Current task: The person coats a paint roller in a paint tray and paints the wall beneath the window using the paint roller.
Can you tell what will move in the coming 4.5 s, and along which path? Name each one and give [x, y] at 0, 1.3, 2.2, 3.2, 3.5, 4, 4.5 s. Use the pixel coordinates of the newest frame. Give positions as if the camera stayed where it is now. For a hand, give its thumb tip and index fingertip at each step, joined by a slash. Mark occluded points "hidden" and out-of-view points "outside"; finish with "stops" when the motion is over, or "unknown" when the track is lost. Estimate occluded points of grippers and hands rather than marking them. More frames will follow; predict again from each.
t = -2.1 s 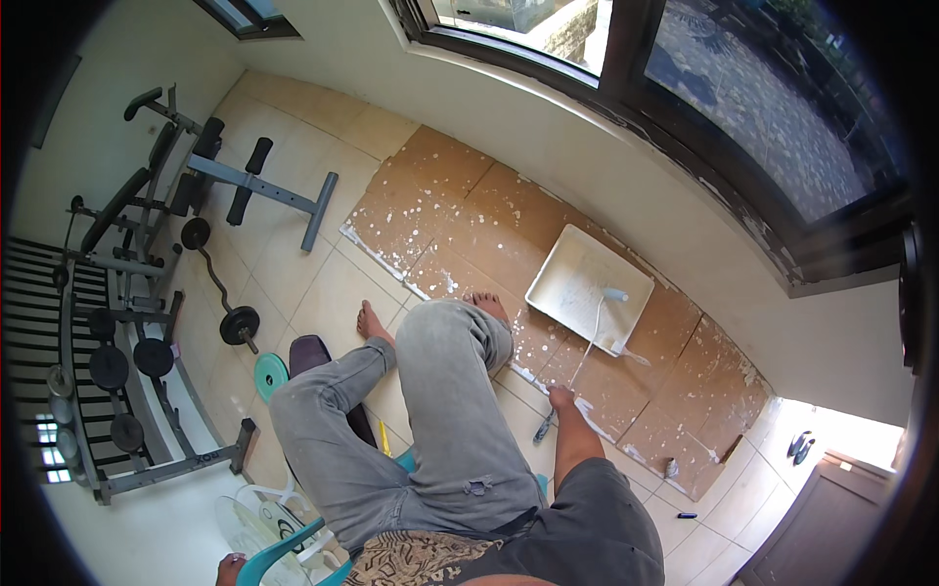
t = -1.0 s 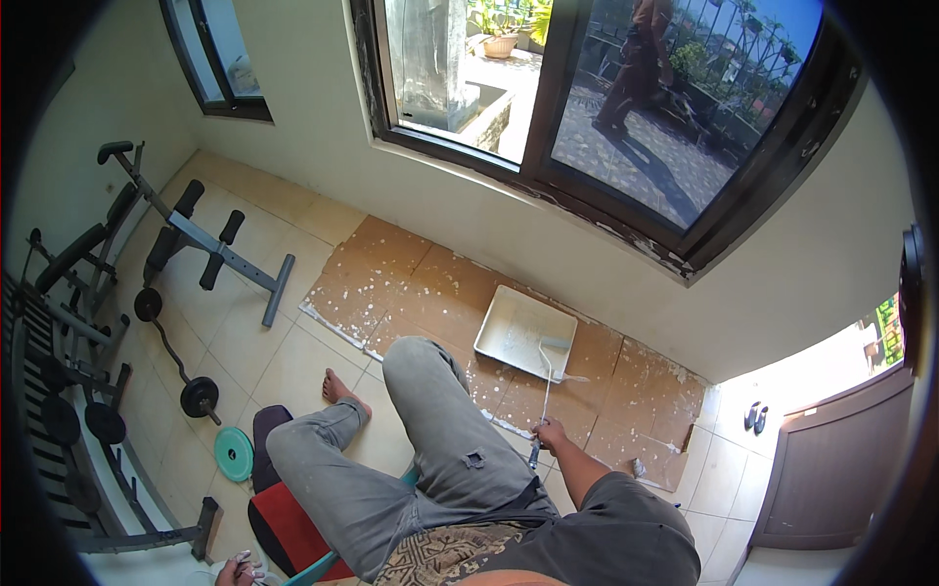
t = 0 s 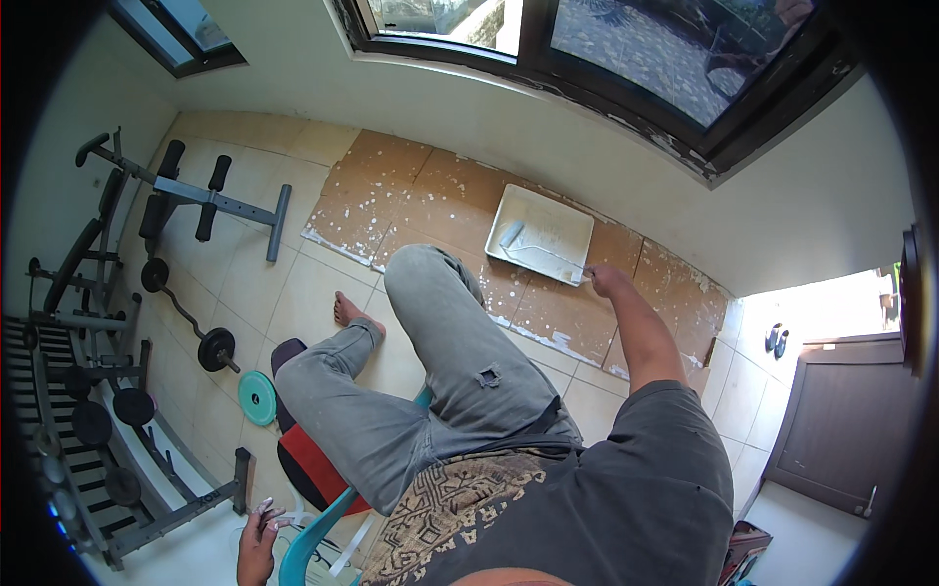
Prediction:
small paint roller: [555, 258] [558, 292] [519, 238] [418, 139] [426, 150] [404, 124] [392, 106]
left hand: [274, 520]/[271, 502] [272, 521]/[268, 499] [277, 523]/[272, 500] [366, 459]/[366, 486] [368, 453]/[364, 485] [365, 450]/[361, 482] [354, 446]/[358, 480]
right hand: [597, 278]/[589, 268] [560, 332]/[568, 327] [509, 258]/[510, 256] [393, 149]/[399, 146] [404, 152]/[408, 151] [375, 124]/[390, 125] [357, 110]/[370, 108]

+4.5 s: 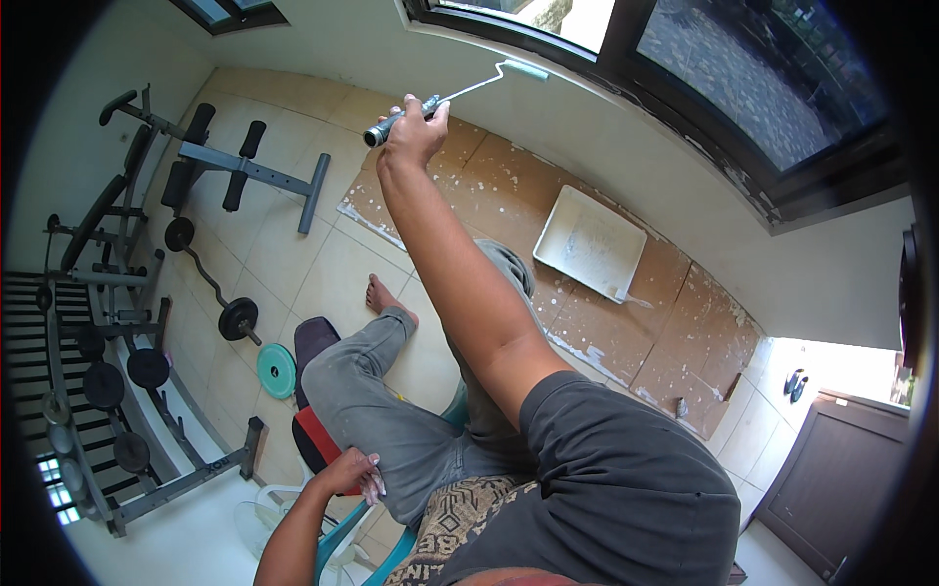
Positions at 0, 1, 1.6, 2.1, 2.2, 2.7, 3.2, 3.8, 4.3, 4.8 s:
small paint roller: [452, 97] [475, 91] [502, 127] [520, 136] [506, 138] [512, 144] [513, 148] [515, 150] [497, 120] [444, 103]
right hand: [410, 97]/[426, 96] [435, 86]/[448, 88] [481, 112]/[486, 115] [493, 121]/[497, 122] [483, 124]/[488, 126] [489, 132]/[493, 133] [489, 134]/[492, 135] [494, 137]/[497, 138] [468, 107]/[472, 112] [401, 107]/[415, 108]

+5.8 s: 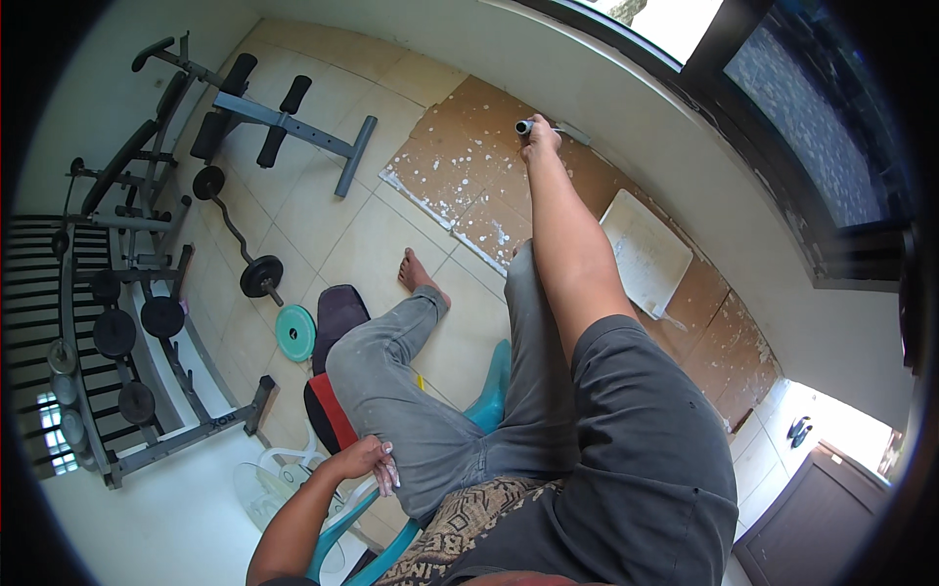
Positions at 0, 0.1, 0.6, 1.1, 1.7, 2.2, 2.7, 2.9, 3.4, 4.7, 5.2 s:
small paint roller: [553, 130] [555, 128] [533, 82] [500, 82] [537, 71] [548, 62] [543, 98] [542, 112] [546, 119] [601, 127] [584, 109]
right hand: [531, 114]/[535, 118] [532, 114]/[536, 118] [504, 65]/[507, 76] [456, 80]/[468, 83] [504, 61]/[511, 64] [512, 47]/[516, 55] [516, 86]/[519, 94] [523, 100]/[525, 106] [527, 103]/[526, 109] [574, 104]/[574, 112] [560, 82]/[559, 89]

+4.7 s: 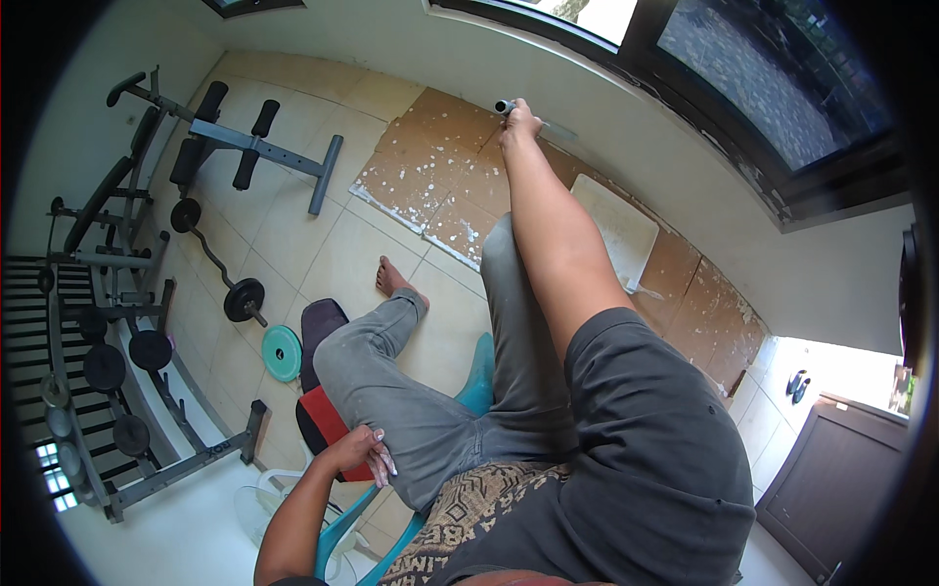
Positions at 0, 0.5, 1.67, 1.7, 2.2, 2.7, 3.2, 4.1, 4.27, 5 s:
small paint roller: [537, 120] [517, 103] [485, 138] [486, 136] [453, 79] [401, 113] [414, 161] [478, 113] [467, 84] [474, 99]
teal plastic chair: [475, 397] [475, 397] [475, 397] [475, 397] [475, 397] [475, 397] [481, 405] [453, 322] [450, 289] [444, 277]
left hand: [378, 432]/[388, 472] [381, 432]/[386, 471] [378, 438]/[384, 474] [380, 437]/[384, 473] [384, 436]/[384, 472] [385, 431]/[389, 471] [490, 370]/[476, 354] [451, 300]/[452, 291] [457, 276]/[455, 268] [491, 279]/[495, 278]
right hand: [509, 104]/[511, 110] [492, 83]/[492, 90] [464, 130]/[466, 135] [465, 128]/[467, 134] [418, 79]/[425, 86] [374, 148]/[381, 144] [419, 186]/[416, 185] [490, 146]/[488, 126] [501, 133]/[494, 110] [500, 140]/[484, 124]

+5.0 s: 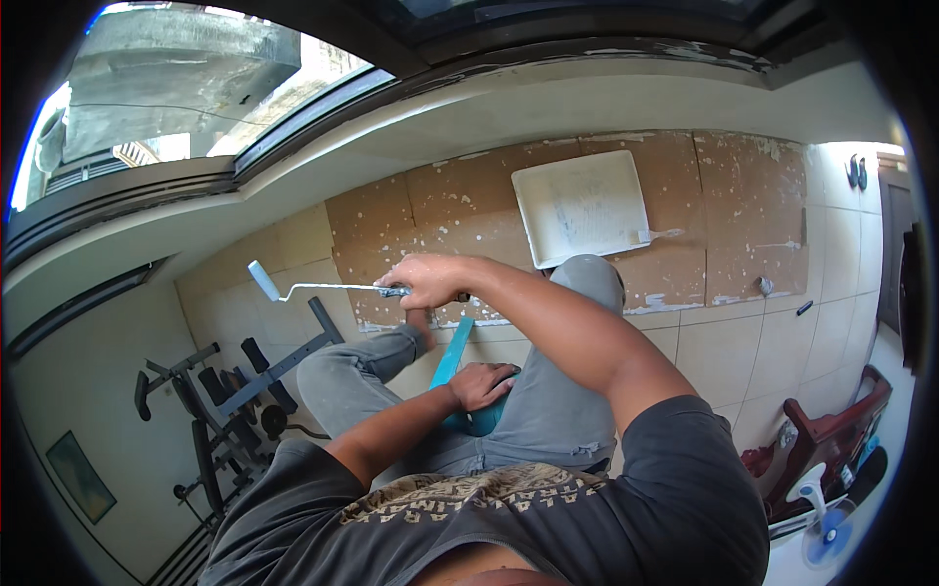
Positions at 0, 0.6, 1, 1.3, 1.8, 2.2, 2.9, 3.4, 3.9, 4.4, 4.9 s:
small paint roller: [349, 286] [443, 228] [498, 282] [555, 276] [554, 272] [541, 278] [521, 259] [581, 248] [626, 230] [605, 218] [616, 254]
teal plastic chair: [472, 416] [473, 382] [449, 355] [498, 371] stops
cigarette: hidden hidden hidden hidden [327, 275] [343, 268] [361, 265] [366, 255] [373, 256] [370, 256] [345, 268]
left hand: [508, 386]/[513, 369] [517, 394]/[519, 378] [523, 383]/[529, 371] [505, 372]/[491, 343] [322, 280]/[343, 273] [337, 271]/[359, 267] [360, 270]/[375, 266] [366, 263]/[379, 260] [373, 262]/[384, 258] [373, 263]/[382, 259] [346, 274]/[360, 268]
right hand: [407, 301]/[381, 287] [526, 258]/[499, 240] [562, 331]/[546, 302] [604, 329]/[600, 305] [593, 289]/[595, 277] [568, 291]/[573, 284] [538, 245]/[545, 247] [625, 248]/[626, 244] [680, 251]/[669, 235] [654, 245]/[644, 230] [669, 268]/[675, 261]

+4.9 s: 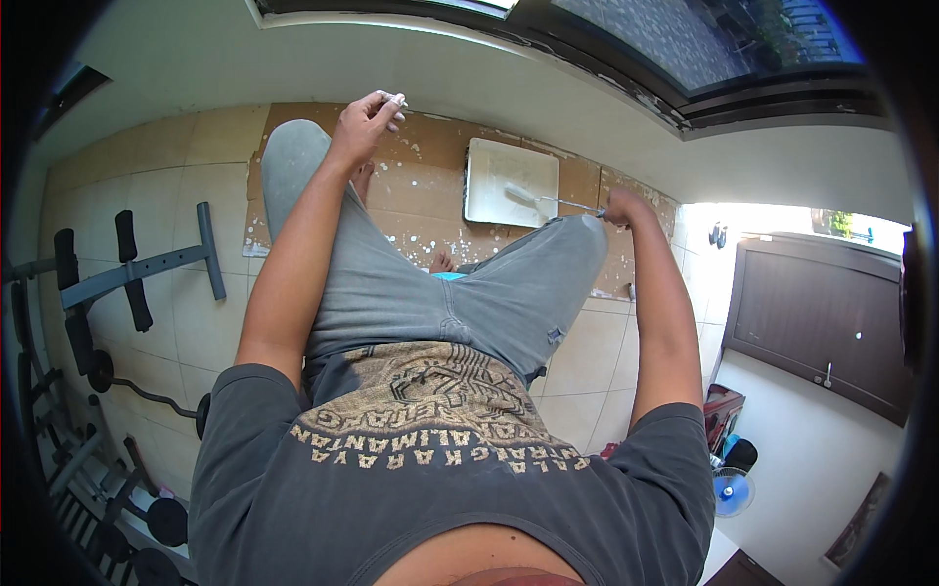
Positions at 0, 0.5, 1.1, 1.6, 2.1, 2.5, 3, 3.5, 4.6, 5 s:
small paint roller: [569, 204] [580, 193] [585, 206] [599, 201] [470, 161] [353, 128] [351, 104] [340, 103] [334, 98] [345, 103]
cigarette: [396, 100] [408, 101] [411, 103] [412, 112] [448, 142] [462, 154] [480, 170] [498, 186] [532, 250] [531, 251]
left hand: [401, 102]/[403, 110] [411, 103]/[412, 109] [409, 102]/[414, 110] [413, 110]/[428, 128] [448, 138]/[448, 155] [306, 72]/[318, 84] [376, 90]/[374, 105] [354, 77]/[358, 80] [349, 74]/[369, 71] [357, 76]/[376, 72]
right hand: [611, 216]/[611, 216] [623, 225]/[617, 222] [629, 251]/[620, 235] [638, 250]/[632, 235] [503, 205]/[496, 180] [368, 158]/[369, 136] [329, 127]/[333, 109] [489, 212]/[498, 182] [521, 278]/[534, 250] [520, 278]/[532, 251]

